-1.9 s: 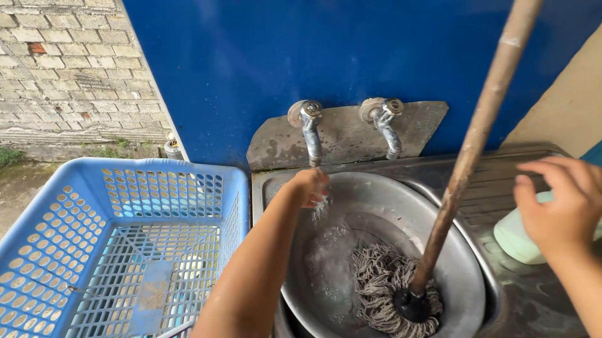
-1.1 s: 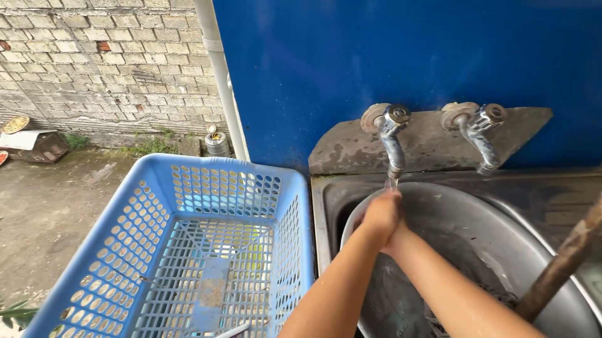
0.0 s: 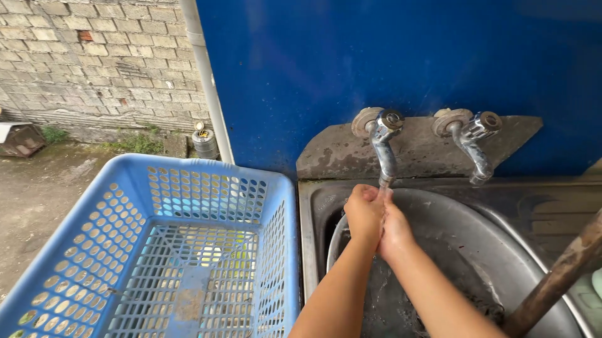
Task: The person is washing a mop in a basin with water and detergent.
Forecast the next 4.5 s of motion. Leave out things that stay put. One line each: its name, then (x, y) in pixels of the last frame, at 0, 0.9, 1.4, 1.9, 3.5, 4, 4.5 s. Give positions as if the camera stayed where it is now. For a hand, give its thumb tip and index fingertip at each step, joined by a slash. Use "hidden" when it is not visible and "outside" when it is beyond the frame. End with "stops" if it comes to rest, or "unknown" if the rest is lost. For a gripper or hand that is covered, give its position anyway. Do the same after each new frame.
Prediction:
string mop with wooden handle: (559, 278) (559, 278) (559, 278) (559, 278) (531, 221) (540, 236) (540, 232)
left hand: (384, 191)/(378, 192) (366, 203)/(379, 208) (382, 194)/(377, 202) (386, 219)/(392, 223) (389, 298)/(397, 247) (335, 244)/(349, 241) (376, 252)/(378, 248)
right hand: (388, 196)/(367, 195) (373, 201)/(366, 203) (370, 202)/(360, 201) (392, 207)/(392, 215) (504, 209)/(516, 235) (513, 212)/(519, 229) (519, 212)/(525, 228)

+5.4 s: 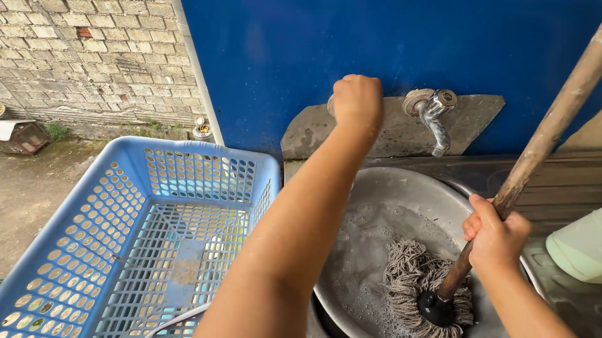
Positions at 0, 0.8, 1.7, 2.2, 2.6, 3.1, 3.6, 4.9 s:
string mop with wooden handle: (495, 214) (508, 221) (455, 213) (442, 199) (439, 198) (450, 205) (457, 211) (454, 239)
chrome tap knob: (354, 98) (330, 129) stops
left hand: (362, 99)/(364, 98) (357, 208)/(377, 165) (337, 305)/(341, 289) (320, 271)/(327, 264) (325, 262)/(338, 257) (316, 259)/(321, 245) (345, 290)/(345, 282) (318, 270)/(335, 264)
right hand: (476, 198)/(482, 211) (494, 191)/(507, 207) (431, 210)/(460, 200) (485, 239)/(505, 214) (428, 219)/(437, 186) (427, 219)/(437, 210) (438, 221)/(448, 210) (584, 241)/(578, 247)

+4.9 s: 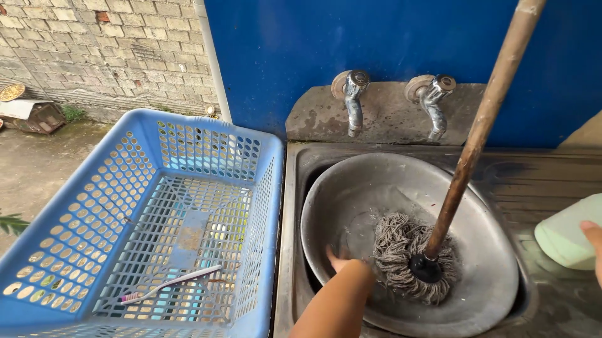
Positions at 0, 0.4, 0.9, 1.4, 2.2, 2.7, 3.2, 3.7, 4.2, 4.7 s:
pale green detergent jar: (569, 235) (569, 235) (579, 239) (570, 272) (412, 218) (341, 169) (326, 128) (317, 144) (333, 191) (336, 204)
mint green jar lid: outside outside outside (582, 223) (449, 190) (415, 198) (375, 191) (382, 179) (384, 151) (353, 157)
left hand: (326, 245)/(342, 242) (345, 233)/(336, 224) (354, 267)/(352, 258) (495, 288)/(481, 220) (406, 243)/(390, 174) (343, 202)/(339, 132) (349, 150)/(381, 128) (328, 181)/(326, 116) (346, 233)/(331, 167) (364, 239)/(351, 170)
right hand: (584, 230)/(578, 236) (576, 215)/(599, 215) (562, 218)/outside (528, 236)/(582, 208) (423, 199)/(444, 170) (418, 208)/(428, 162) (403, 194)/(397, 165) (413, 197)/(417, 164) (425, 189)/(434, 124) (397, 202)/(376, 134)

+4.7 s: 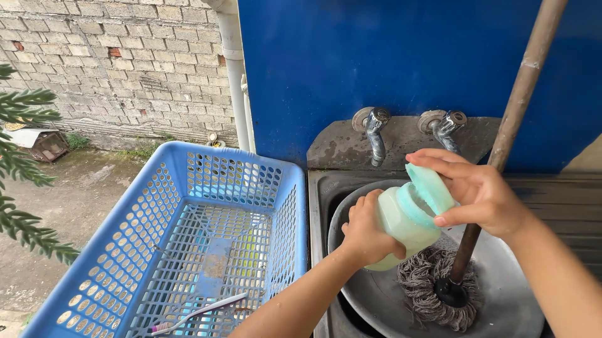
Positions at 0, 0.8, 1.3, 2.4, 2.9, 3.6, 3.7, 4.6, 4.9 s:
string mop with wooden handle: (497, 161) (497, 161) (497, 161) (497, 161) (497, 161) (497, 161) (497, 161) (497, 161) (467, 173)
pale green detergent jar: (400, 227) (399, 226) (388, 217) (385, 222) (432, 238) (554, 236) (563, 234) (569, 217) (569, 217)
mint green jar lid: (431, 189) (429, 191) (445, 171) (409, 199) (449, 204) (579, 200) (588, 203) hidden hidden
left hand: (401, 259)/(381, 193) (400, 259)/(381, 194) (391, 250)/(361, 192) (382, 243)/(377, 189) (443, 265)/(408, 209) (541, 234)/(541, 204) (503, 226)/(516, 207) (382, 276)/(367, 243) (385, 269)/(377, 236)
right hand: (440, 224)/(415, 161) (440, 221)/(418, 162) (432, 208)/(431, 150) (405, 216)/(398, 173) (444, 205)/(439, 185) (557, 209)/(579, 184) (559, 213)/(590, 188) (501, 130)/(488, 122) (482, 128)/(480, 140)

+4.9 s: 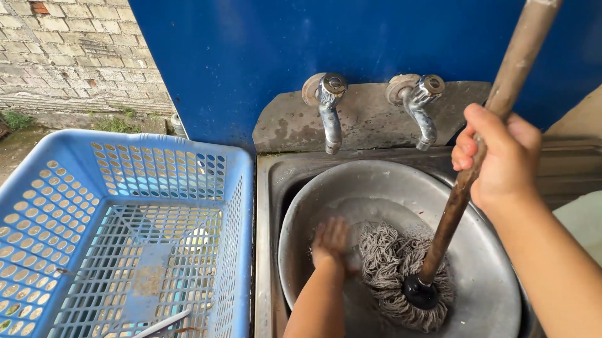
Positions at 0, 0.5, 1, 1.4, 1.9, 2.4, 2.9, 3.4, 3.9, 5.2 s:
string mop with wooden handle: (459, 197) (461, 206) (473, 216) (474, 214) (460, 203) (415, 196) (412, 191) (413, 190) (423, 191) (416, 198)
left hand: (361, 271)/(352, 233) (368, 295)/(367, 268) (360, 314)/(360, 281) (441, 321)/(403, 243) (438, 284)/(423, 275) (398, 287)/(387, 278) (390, 286)/(381, 282) (391, 286)/(385, 281) (396, 289)/(391, 283) (404, 289)/(392, 279)
right hand: (478, 109)/(474, 127) (475, 120)/(479, 131) (483, 127)/(491, 134) (493, 140)/(503, 148) (449, 224)/(425, 221) (392, 259)/(383, 242) (373, 254)/(379, 220) (370, 257)/(364, 218) (380, 240)/(369, 220) (463, 228)/(434, 187)

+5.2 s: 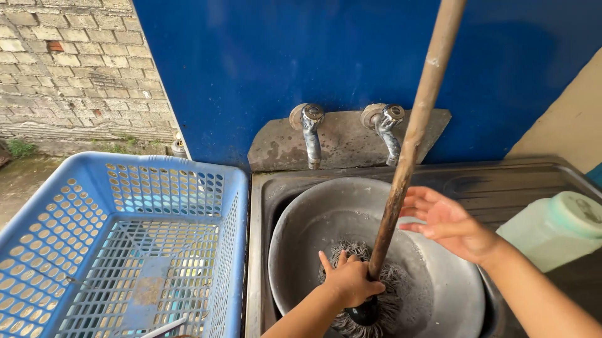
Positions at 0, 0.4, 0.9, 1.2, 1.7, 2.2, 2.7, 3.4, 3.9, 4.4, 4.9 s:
string mop with wooden handle: (393, 207) (440, 225) (455, 244) (440, 221) (431, 213) (446, 246) (467, 257) (425, 215) (419, 227) (438, 265) (442, 253)
left hand: (384, 289)/(375, 282) (410, 298)/(397, 277) (388, 315)/(370, 246) (377, 281)/(367, 224) (373, 259)/(369, 212) (373, 311)/(371, 258) (387, 321)/(353, 264) (379, 280)/(374, 220) (371, 275)/(375, 229) (365, 325)/(374, 276) (393, 320)/(364, 252)
right hand: (426, 227)/(404, 193) (453, 166)/(466, 189) (514, 177)/(525, 213) (481, 170)/(490, 200) (456, 174)/(467, 196) (464, 199)/(485, 223) (494, 203)/(518, 232) (432, 171)/(446, 190) (412, 194)/(428, 212) (435, 226)/(456, 246) (450, 209)/(465, 235)

